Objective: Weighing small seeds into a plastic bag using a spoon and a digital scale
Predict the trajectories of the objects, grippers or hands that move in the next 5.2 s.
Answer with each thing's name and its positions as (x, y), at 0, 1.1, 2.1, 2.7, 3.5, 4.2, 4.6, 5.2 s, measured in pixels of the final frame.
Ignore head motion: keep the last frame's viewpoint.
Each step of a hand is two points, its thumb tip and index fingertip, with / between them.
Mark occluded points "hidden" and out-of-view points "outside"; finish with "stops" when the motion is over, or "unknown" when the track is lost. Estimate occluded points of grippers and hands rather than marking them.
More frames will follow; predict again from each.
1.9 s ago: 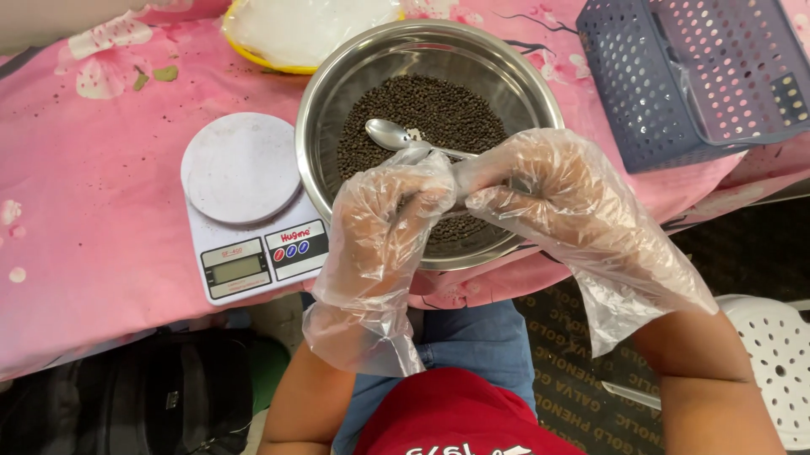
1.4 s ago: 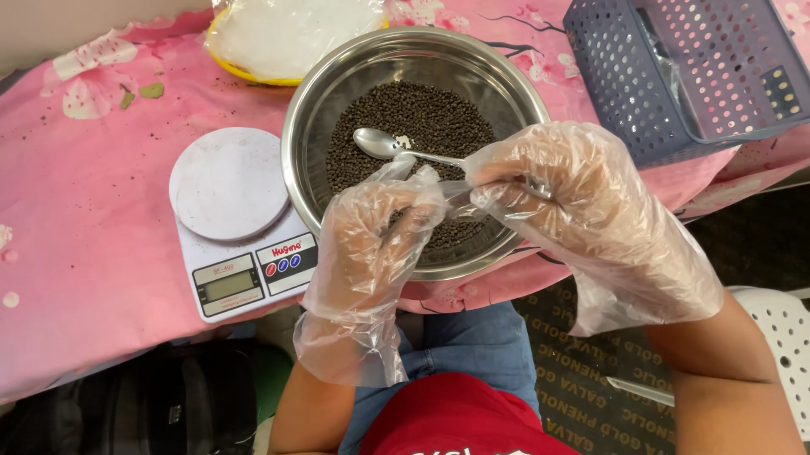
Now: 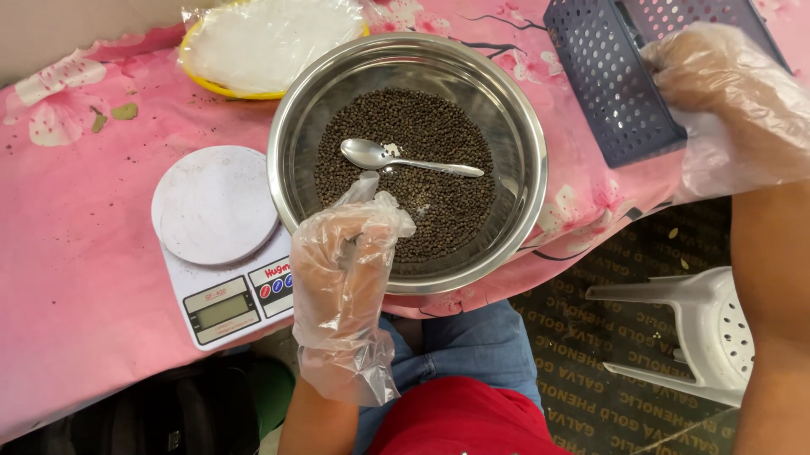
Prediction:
small clear plastic bag: hidden hidden hidden (421, 168) (429, 167) (424, 199) (389, 186) (396, 221)
left hand: (385, 227)/(381, 222) (318, 289)/(321, 250) (284, 306)/(265, 262) (408, 190)/(393, 161) (426, 188)/(431, 173) (407, 218)/(399, 210) (358, 210)/(355, 210) (380, 232)/(343, 206)
right hand: (667, 66)/(657, 84) (313, 60)/(324, 64) (287, 16)/outside (402, 140)/(414, 143) (434, 182)/(424, 157) (449, 220)/(423, 164) (435, 147)/(440, 140) (397, 167)/(411, 156)

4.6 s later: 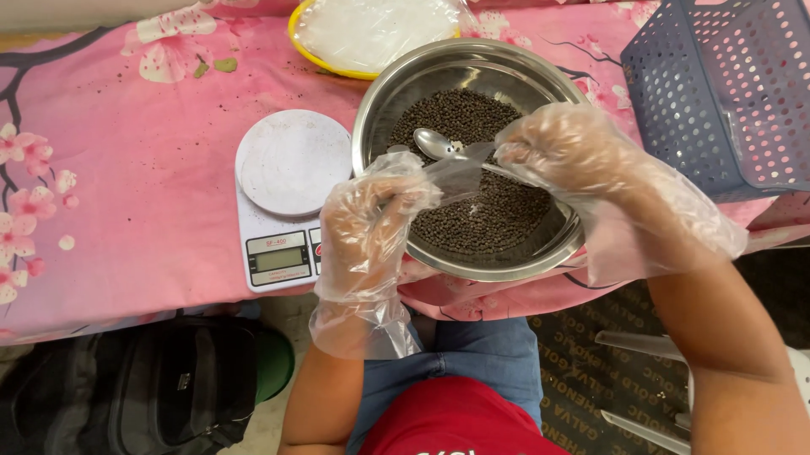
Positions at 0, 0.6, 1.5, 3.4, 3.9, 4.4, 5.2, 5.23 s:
small clear plastic bag: (458, 177) (463, 209) (463, 200) (498, 208) (504, 213) (498, 212) (433, 148) (433, 146)
metal spoon: (476, 161) (453, 156) (503, 113) (595, 195) (626, 194) (680, 177) (510, 152) (510, 146)
left hand: (434, 190)/(431, 189) (444, 217)/(416, 186) (421, 198)/(433, 205) (455, 218)/(487, 188) (482, 232)/(498, 175) (482, 227)/(485, 187) (426, 171)/(419, 141) (426, 171)/(418, 140)
right hand: (504, 152)/(509, 147) (464, 163)/(476, 157) (543, 127)/(524, 117) (571, 185)/(568, 169) (580, 194)/(559, 166) (622, 175)/(605, 151) (529, 152)/(520, 170) (532, 146)/(520, 162)

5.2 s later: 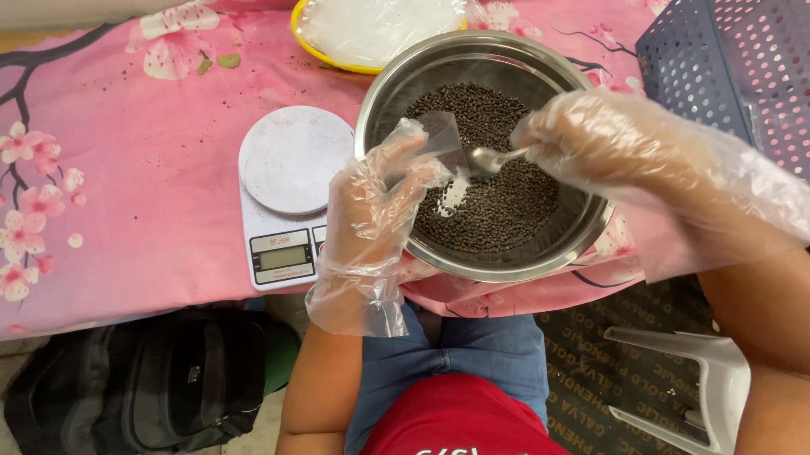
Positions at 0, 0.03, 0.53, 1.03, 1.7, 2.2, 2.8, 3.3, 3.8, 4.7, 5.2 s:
small clear plastic bag: (438, 145) (438, 144) (434, 148) (440, 160) (470, 206) (479, 211) (515, 210) (511, 204) (507, 180) (498, 172) (473, 157)
metal spoon: (516, 154) (517, 148) (483, 138) (463, 109) (524, 105) (560, 109) (600, 145) (557, 146) (558, 110) (535, 109) (503, 119)
left hand: (431, 170)/(424, 139) (430, 170)/(423, 138) (430, 177)/(420, 145) (434, 182)/(427, 155) (449, 217)/(450, 187) (456, 220)/(468, 192) (489, 222)/(502, 185) (490, 219)/(492, 201) (494, 203)/(496, 170) (470, 189)/(491, 181) (469, 174)/(480, 175)
right hand: (538, 148)/(528, 167) (541, 142)/(528, 159) (498, 139)/(489, 131) (487, 114)/(476, 111) (555, 102)/(549, 97) (579, 107)/(597, 109) (602, 139)/(637, 135) (584, 139)/(598, 132) (558, 143)/(533, 134) (517, 147)/(524, 155) (488, 173)/(489, 161)

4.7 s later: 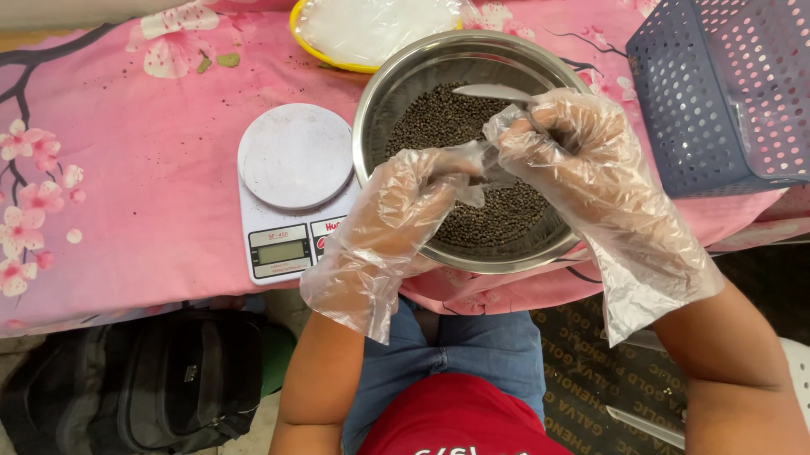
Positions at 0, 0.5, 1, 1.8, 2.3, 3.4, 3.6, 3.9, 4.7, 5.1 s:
small clear plastic bag: (491, 164) (466, 149) (466, 146) (463, 156) (467, 170) (473, 171) (474, 170) (485, 173) (491, 180) (473, 173)
metal spoon: (525, 101) (494, 111) (497, 109) (494, 120) (465, 146) (482, 146) (480, 145) (494, 143) (492, 161) (467, 150)
left hand: (464, 181)/(484, 173) (462, 166)/(474, 168) (399, 164)/(420, 147) (466, 183)/(468, 199) (460, 175)/(459, 171) (453, 181)/(450, 192) (463, 179)/(454, 196) (467, 172)/(462, 194) (473, 182)/(468, 180) (460, 189)/(481, 173)
right hand: (508, 138)/(516, 147) (481, 164)/(482, 153) (483, 152)/(486, 156) (455, 158)/(462, 153) (479, 181)/(457, 169) (479, 175)/(478, 179) (483, 170)/(489, 184) (491, 154)/(500, 180) (496, 178)/(496, 188) (465, 177)/(458, 173)

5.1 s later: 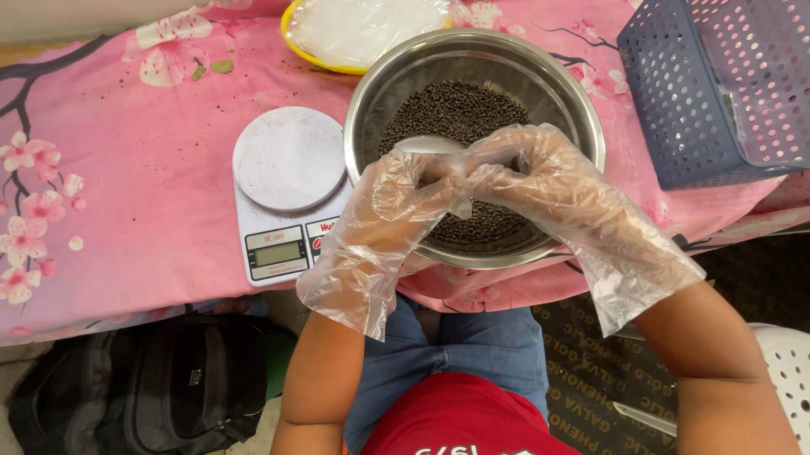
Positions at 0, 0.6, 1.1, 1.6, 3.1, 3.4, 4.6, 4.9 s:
small clear plastic bag: (463, 171) (480, 176) (476, 167) (476, 156) (447, 162) (453, 159) (281, 166) (273, 159)
metal spoon: (456, 148) (490, 156) (496, 136) (499, 125) hidden hidden (385, 193) (385, 193)
left hand: (451, 187)/(471, 171) (461, 181)/(460, 177) (467, 182)/(459, 175) (461, 206)/(466, 163) (449, 219)/(444, 165) (428, 184)/(426, 184) (346, 272)/(322, 226) (356, 278)/(312, 229)
right hand: (454, 175)/(448, 171) (485, 173)/(483, 178) (509, 166)/(510, 181) (497, 153)/(507, 157) (460, 179)/(447, 184) (466, 184)/(462, 178) (306, 149)/(312, 148) (294, 142)/(304, 147)

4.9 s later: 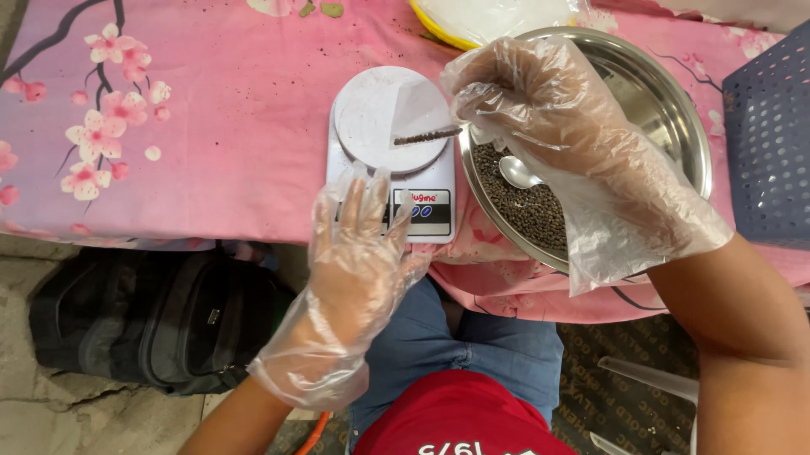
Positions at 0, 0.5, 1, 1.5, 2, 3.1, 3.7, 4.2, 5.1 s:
small clear plastic bag: (424, 115) (408, 120) (390, 129) (391, 133) (391, 128) (414, 144) (416, 146) (420, 142) (409, 147)
left hand: (431, 256)/(411, 196) (206, 319)/(204, 310) (317, 418)/(325, 412) (299, 397)/(312, 365) (315, 318)/(322, 327) (416, 250)/(402, 202) (428, 245)/(404, 197) (419, 242)/(402, 194) (353, 285)/(349, 266)
right hand: (455, 102)/(458, 111) (432, 108)/(437, 111) (418, 101)/(420, 109) (428, 104)/(437, 114) (426, 124)/(430, 123) (462, 128)/(456, 131) (462, 129)/(457, 132) (467, 128)/(462, 134) (446, 133)/(445, 140)

